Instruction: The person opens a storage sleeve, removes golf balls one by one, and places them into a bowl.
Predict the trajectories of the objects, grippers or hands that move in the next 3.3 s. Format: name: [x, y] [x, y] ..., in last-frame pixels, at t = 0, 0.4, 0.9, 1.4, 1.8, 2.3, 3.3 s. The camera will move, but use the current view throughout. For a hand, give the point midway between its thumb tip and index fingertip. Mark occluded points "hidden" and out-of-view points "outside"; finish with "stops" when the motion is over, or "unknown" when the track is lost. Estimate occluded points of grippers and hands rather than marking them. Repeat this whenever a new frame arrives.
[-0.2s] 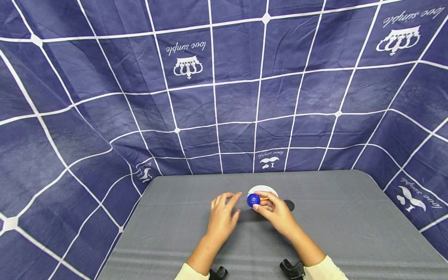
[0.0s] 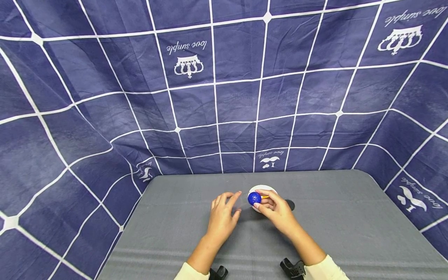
blue golf ball: [255, 199] [258, 196] [262, 193] [265, 194] [266, 197] [267, 200] [266, 208]
left hand: [239, 204] [238, 202] [234, 199] [230, 198] [229, 198] [228, 199] [228, 203]
right hand: [254, 201] [258, 198] [261, 196] [264, 197] [264, 199] [265, 203] [263, 209]

